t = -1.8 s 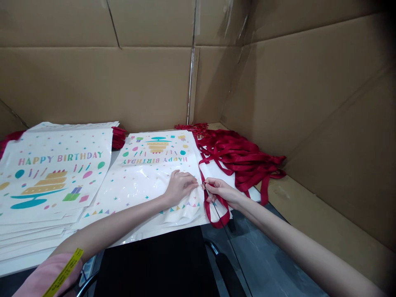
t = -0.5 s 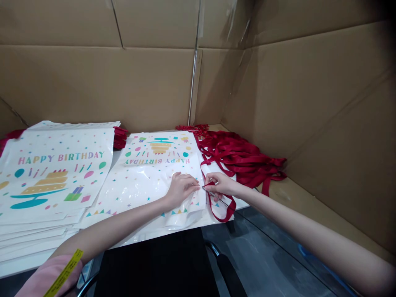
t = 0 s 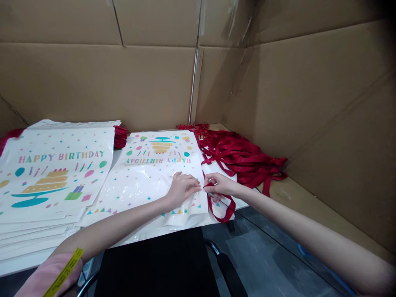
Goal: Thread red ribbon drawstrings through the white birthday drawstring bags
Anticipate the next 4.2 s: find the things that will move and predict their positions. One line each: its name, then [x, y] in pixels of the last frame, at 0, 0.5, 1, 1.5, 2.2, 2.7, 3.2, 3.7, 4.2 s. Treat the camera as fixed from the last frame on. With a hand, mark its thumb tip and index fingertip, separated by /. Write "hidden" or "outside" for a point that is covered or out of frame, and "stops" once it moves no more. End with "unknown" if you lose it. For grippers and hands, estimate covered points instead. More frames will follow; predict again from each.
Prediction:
red ribbon: [224, 219] [225, 221] [227, 221] [229, 227] [240, 228] [239, 213] [227, 202] [215, 196] [221, 195]
thin metal threading rod: [269, 231] [271, 237] [273, 237] [281, 245] [287, 239] [318, 230] [273, 219] [234, 202] [211, 195]
left hand: [202, 188]/[200, 191] [200, 199]/[203, 199] [202, 202]/[202, 202] [202, 203]/[202, 203] [202, 204]/[202, 203] [204, 205]/[207, 186] stops
right hand: [201, 191]/[206, 186] [202, 197]/[207, 192] [210, 194]/[213, 197] [217, 195]/[218, 203] [216, 202]/[228, 207] [208, 195]/[215, 198] [215, 196]/[224, 202] [211, 200]/[221, 201] [230, 205]/[232, 203]

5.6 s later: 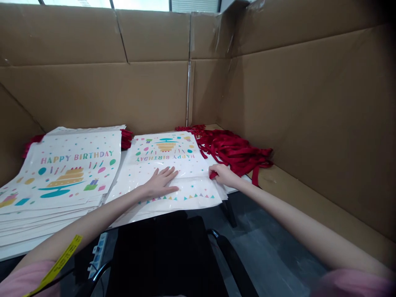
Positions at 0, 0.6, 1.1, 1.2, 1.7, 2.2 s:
red ribbon: [213, 175] [222, 177] [219, 173] [220, 174] [219, 174] [223, 171]
thin metal threading rod: [195, 178] [199, 178] [187, 176] [187, 176] [178, 179] [172, 178]
left hand: [178, 188]/[178, 171] [178, 186]/[179, 170] [184, 185]/[182, 169] [181, 185]/[180, 169] [165, 186]/[166, 170] [172, 184]/[170, 169]
right hand: [219, 176]/[213, 177] [234, 180]/[236, 181] [221, 174]/[218, 175] [223, 176]/[221, 176] [219, 176]/[219, 176] [223, 174]/[219, 169]

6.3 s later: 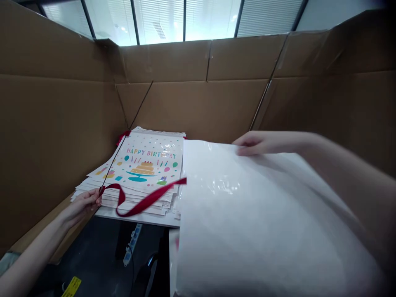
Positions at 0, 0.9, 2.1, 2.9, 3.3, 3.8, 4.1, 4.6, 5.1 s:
white birthday drawstring bag: [269, 219] [229, 217] [233, 219] [233, 219] [233, 219] [232, 218] stops
red ribbon: [141, 206] [160, 193] [167, 193] [163, 169] [164, 177] [173, 182] [172, 181] [162, 193] [164, 195]
thin metal threading rod: [126, 135] [152, 122] [165, 129] [166, 133] [158, 155] [144, 159] [143, 160] [142, 162] [153, 157]
left hand: [103, 194]/[96, 200] [141, 183]/[138, 187] [169, 177]/[163, 174] [146, 161]/[152, 156] [150, 176]/[152, 168] [173, 176]/[175, 178] [170, 174]/[170, 178] [170, 174]/[171, 177] [180, 180]/[178, 183]
right hand: [239, 151]/[245, 152] [202, 173]/[203, 175] [171, 173]/[171, 178] [186, 173]/[188, 178] [185, 180]/[185, 185] [181, 181]/[180, 186] [177, 182]/[176, 185] [175, 183]/[178, 179] [177, 187]/[181, 178]

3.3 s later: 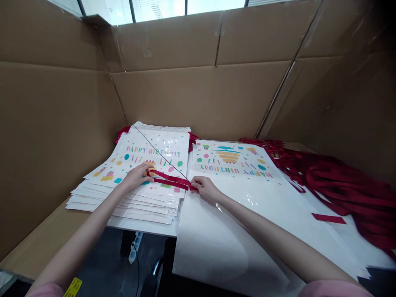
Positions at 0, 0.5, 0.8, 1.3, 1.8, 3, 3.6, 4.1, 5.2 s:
white birthday drawstring bag: [254, 231] [254, 233] [253, 231] [252, 231] [251, 231] [255, 222] [253, 219] stops
red ribbon: [168, 180] [179, 186] [178, 185] [167, 200] [169, 202] [168, 198] stops
thin metal threading rod: [161, 154] [145, 160] [144, 161] [143, 164] [155, 158] [152, 163] [154, 166] [155, 167] [150, 165]
left hand: [153, 178]/[154, 168] [179, 179]/[181, 181] [176, 177]/[176, 181] [175, 178]/[177, 180] [187, 184]/[184, 187] [187, 185]/[181, 188] [188, 185]/[183, 190] [189, 185]/[183, 190] [185, 183]/[183, 189]
right hand: [193, 183]/[193, 189] [188, 184]/[187, 190] [184, 187]/[183, 189] [182, 188]/[185, 182] [184, 192]/[188, 181] [193, 190]/[192, 192] [193, 189]/[196, 192] [193, 189]/[197, 192] [193, 187]/[193, 187]

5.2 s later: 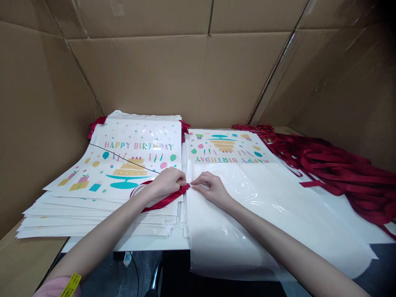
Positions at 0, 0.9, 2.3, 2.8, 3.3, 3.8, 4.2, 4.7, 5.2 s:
white birthday drawstring bag: [265, 216] [267, 217] [271, 220] [272, 220] [271, 219] [270, 219] [266, 219] [252, 219] [248, 217]
red ribbon: [163, 202] [162, 201] [160, 198] [159, 189] [164, 187] [169, 181] [168, 180] [175, 179] [185, 177]
thin metal threading rod: [136, 164] [139, 173] [149, 174] [148, 175] [167, 181] [175, 180] [178, 178] [202, 181] [225, 181]
left hand: [182, 182]/[180, 189] [179, 180]/[178, 182] [147, 171]/[146, 174] [148, 174]/[148, 177] [165, 180]/[162, 184] [140, 176]/[140, 176] [145, 171]/[145, 174] [164, 174]/[164, 176] [187, 172]/[188, 177]
right hand: [193, 185]/[192, 185] [195, 185]/[190, 187] [195, 197]/[183, 194] [190, 203]/[178, 190] [187, 205]/[176, 187] [203, 195]/[195, 178] [199, 196]/[192, 178] [240, 185]/[232, 172] [260, 188]/[251, 176]

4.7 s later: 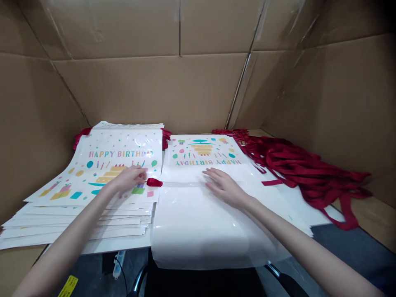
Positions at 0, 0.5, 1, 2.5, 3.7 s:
red ribbon: [155, 182] [164, 181] hidden [277, 184] [285, 182]
thin metal threading rod: [183, 183] [202, 182] [223, 181] [308, 136] [213, 165]
left hand: [143, 179]/[144, 181] [163, 175]/[166, 180] [183, 189]/[185, 180] [182, 190]/[186, 181] [176, 189]/[175, 179]
right hand: [208, 184]/[203, 173] [226, 185]/[221, 176] [270, 178]/[270, 183] [382, 117]/[369, 122] [288, 183]/[292, 185]

